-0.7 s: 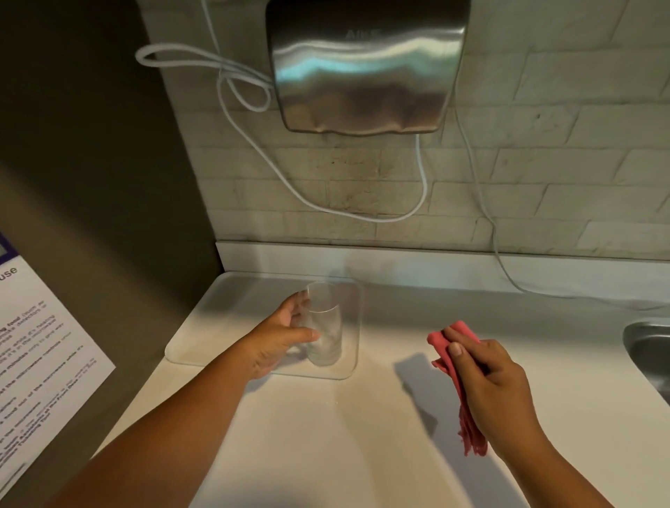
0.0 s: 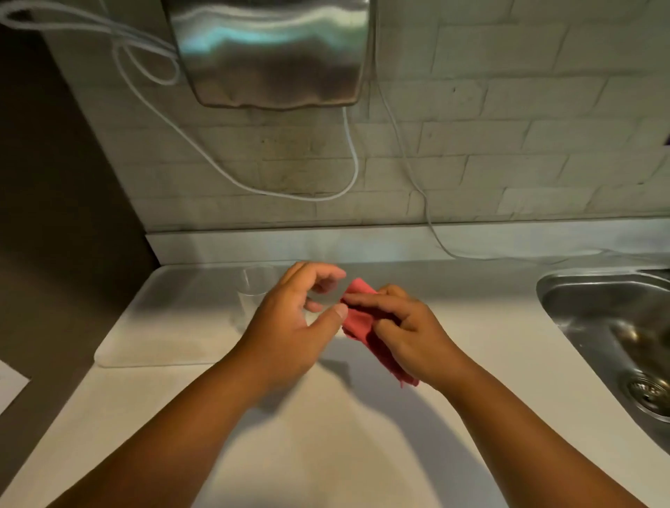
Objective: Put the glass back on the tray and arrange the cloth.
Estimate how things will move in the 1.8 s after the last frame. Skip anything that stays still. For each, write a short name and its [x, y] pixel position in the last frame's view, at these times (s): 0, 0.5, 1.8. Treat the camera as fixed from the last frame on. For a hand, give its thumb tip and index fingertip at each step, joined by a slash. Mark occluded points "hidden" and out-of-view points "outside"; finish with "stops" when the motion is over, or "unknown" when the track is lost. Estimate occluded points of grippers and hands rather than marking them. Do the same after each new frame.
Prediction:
pink-red cloth: [373, 331] [359, 324] [357, 311]
left hand: [343, 305]/[346, 275] [337, 298]/[330, 299] [353, 344]/[344, 312]
right hand: [380, 321]/[347, 298] [374, 337]/[377, 305] [364, 346]/[363, 317]

